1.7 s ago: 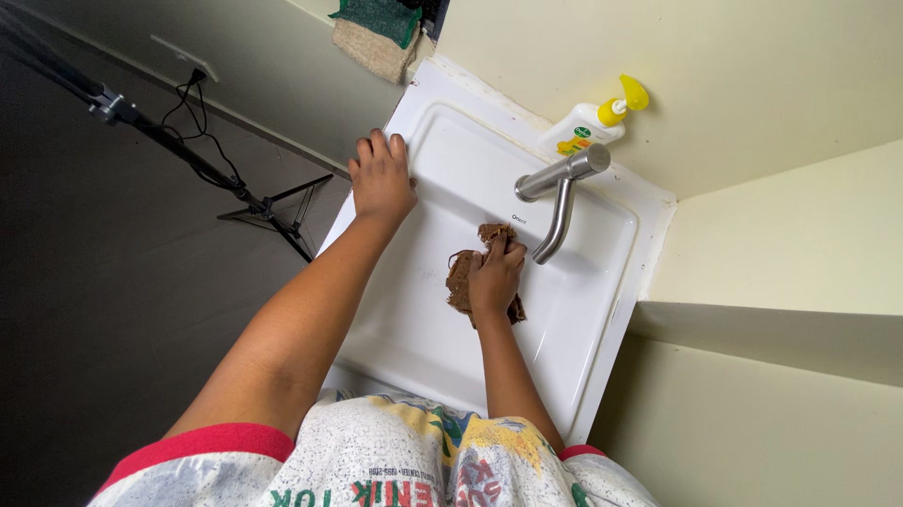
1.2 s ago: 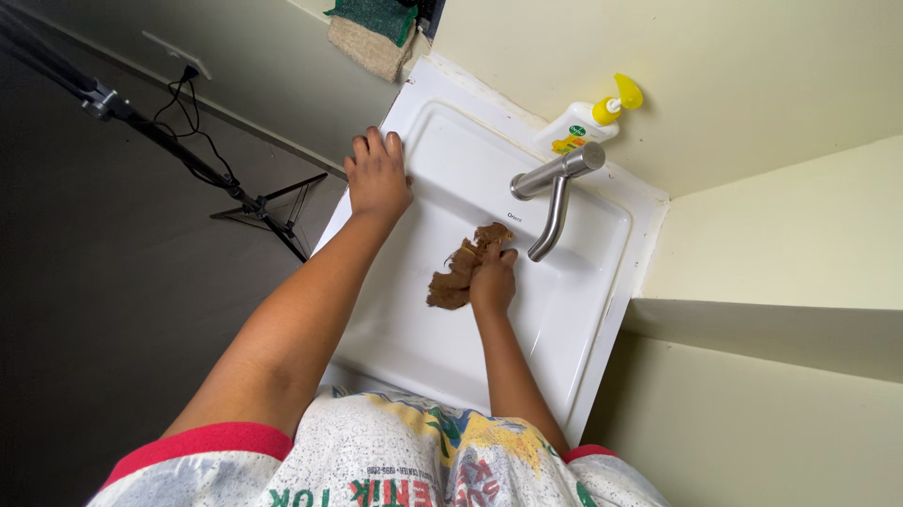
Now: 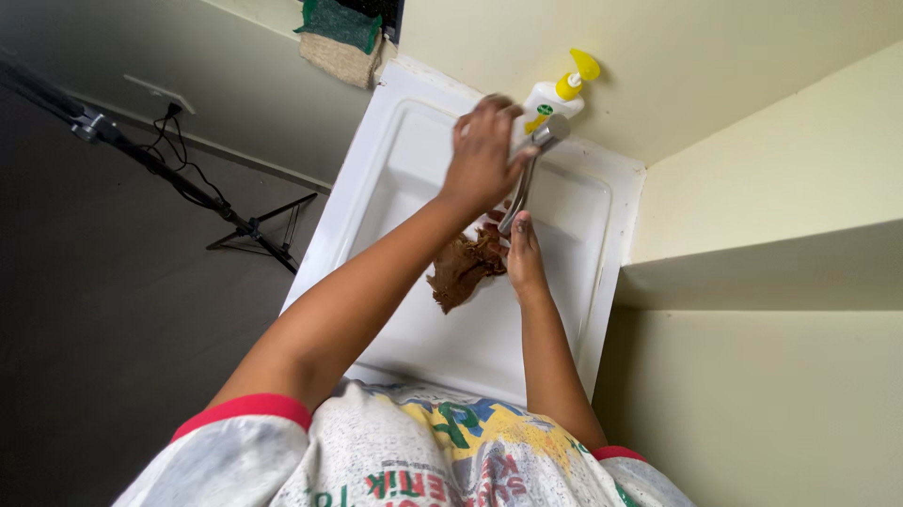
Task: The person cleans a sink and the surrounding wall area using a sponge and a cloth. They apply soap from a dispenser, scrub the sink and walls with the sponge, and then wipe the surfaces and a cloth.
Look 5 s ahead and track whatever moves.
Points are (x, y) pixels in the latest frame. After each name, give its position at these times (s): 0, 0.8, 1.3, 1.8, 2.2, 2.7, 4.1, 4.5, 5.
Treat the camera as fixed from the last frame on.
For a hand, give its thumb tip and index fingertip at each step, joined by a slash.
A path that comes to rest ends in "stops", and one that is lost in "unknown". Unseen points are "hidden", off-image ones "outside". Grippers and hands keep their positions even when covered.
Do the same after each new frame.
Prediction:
left hand: (527, 155)/(512, 114) (527, 157)/(572, 109) stops
right hand: (524, 212)/(503, 203) (493, 233)/(481, 229) (490, 230)/(484, 225) (502, 236)/(486, 244) (496, 229)/(483, 227) (488, 226)/(476, 221) (483, 221)/(470, 218) (486, 223)/(475, 216) (489, 228)/(480, 222)

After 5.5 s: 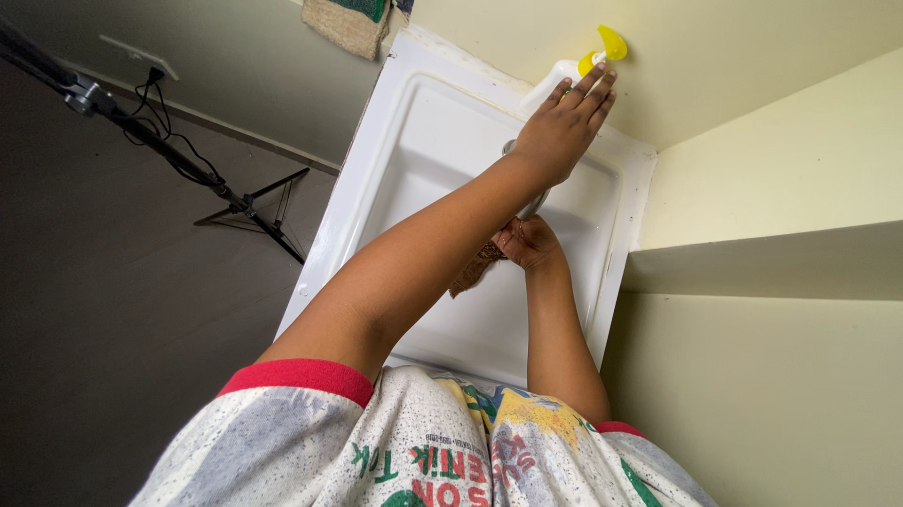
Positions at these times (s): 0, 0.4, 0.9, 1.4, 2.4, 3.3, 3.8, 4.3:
brown cloth: (476, 269) (476, 269) (483, 241) (507, 250) (516, 229) (509, 244) (505, 233) (520, 228)
left hand: (566, 136)/(610, 88) (564, 157)/(607, 86) (468, 251)/(455, 229) (505, 212)/(506, 220) (523, 213)/(531, 213) (524, 209)/(525, 220) (504, 228)/(483, 215) (499, 195)/(511, 208)
right hand: (510, 201)/(498, 196) (514, 205)/(512, 204) (524, 238)/(507, 245) (599, 64)/(612, 51) (567, 67)/(556, 95) (571, 65)/(559, 99) stops

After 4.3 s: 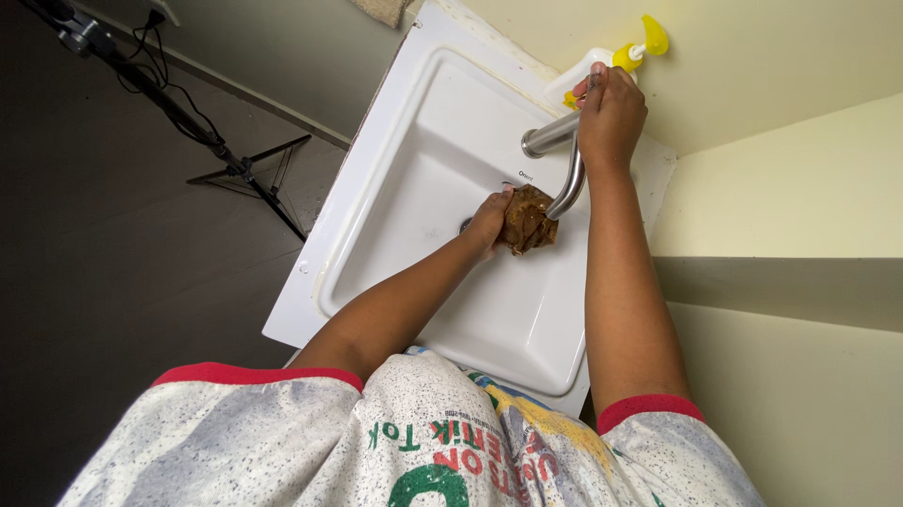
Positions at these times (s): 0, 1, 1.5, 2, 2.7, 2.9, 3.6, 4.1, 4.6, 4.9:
brown cloth: (528, 220) (507, 224) (509, 224) (526, 227) (507, 224) (508, 223) (500, 228) (482, 225) (469, 239) (480, 225)
left hand: (509, 185)/(519, 200) (504, 195)/(512, 205) (487, 198)/(507, 207) (516, 215)/(515, 201) (480, 198)/(479, 191) (480, 199)/(479, 191) (475, 226)/(468, 224) (465, 208)/(462, 230) (473, 215)/(466, 224) (483, 183)/(487, 206)
right hand: (602, 62)/(583, 97) (603, 62)/(586, 96) (604, 61)/(586, 97) (602, 62)/(584, 99) (605, 62)/(586, 98) (604, 63)/(585, 98) (560, 211)/(563, 215) (492, 224)/(491, 220) (481, 218)/(475, 228) (516, 167)/(502, 173)

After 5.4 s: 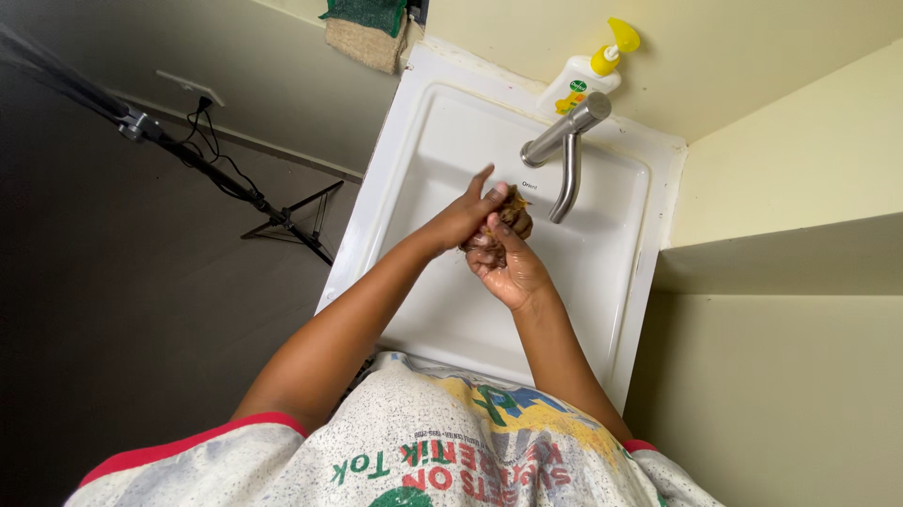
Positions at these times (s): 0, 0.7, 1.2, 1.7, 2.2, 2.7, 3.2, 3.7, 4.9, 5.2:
brown cloth: (505, 220) (525, 212) (481, 199) (469, 204) (489, 219) (484, 213) (481, 208) (463, 214) (533, 221) (520, 194)
left hand: (503, 187)/(495, 181) (538, 223)/(570, 179) (483, 194)/(480, 158) (517, 195)/(547, 205) (530, 179)/(548, 181) (472, 181)/(482, 188) (464, 172)/(461, 170) (463, 186)/(458, 185) (502, 216)/(499, 184) (434, 175)/(435, 164)
right hand: (496, 212)/(488, 210) (497, 234)/(507, 236) (485, 202)/(475, 204) (475, 219)/(466, 225) (476, 224)/(487, 239) (482, 208)/(470, 212) (466, 225)/(491, 194) (472, 218)/(486, 205) (535, 162)/(542, 155) (598, 131)/(609, 127)

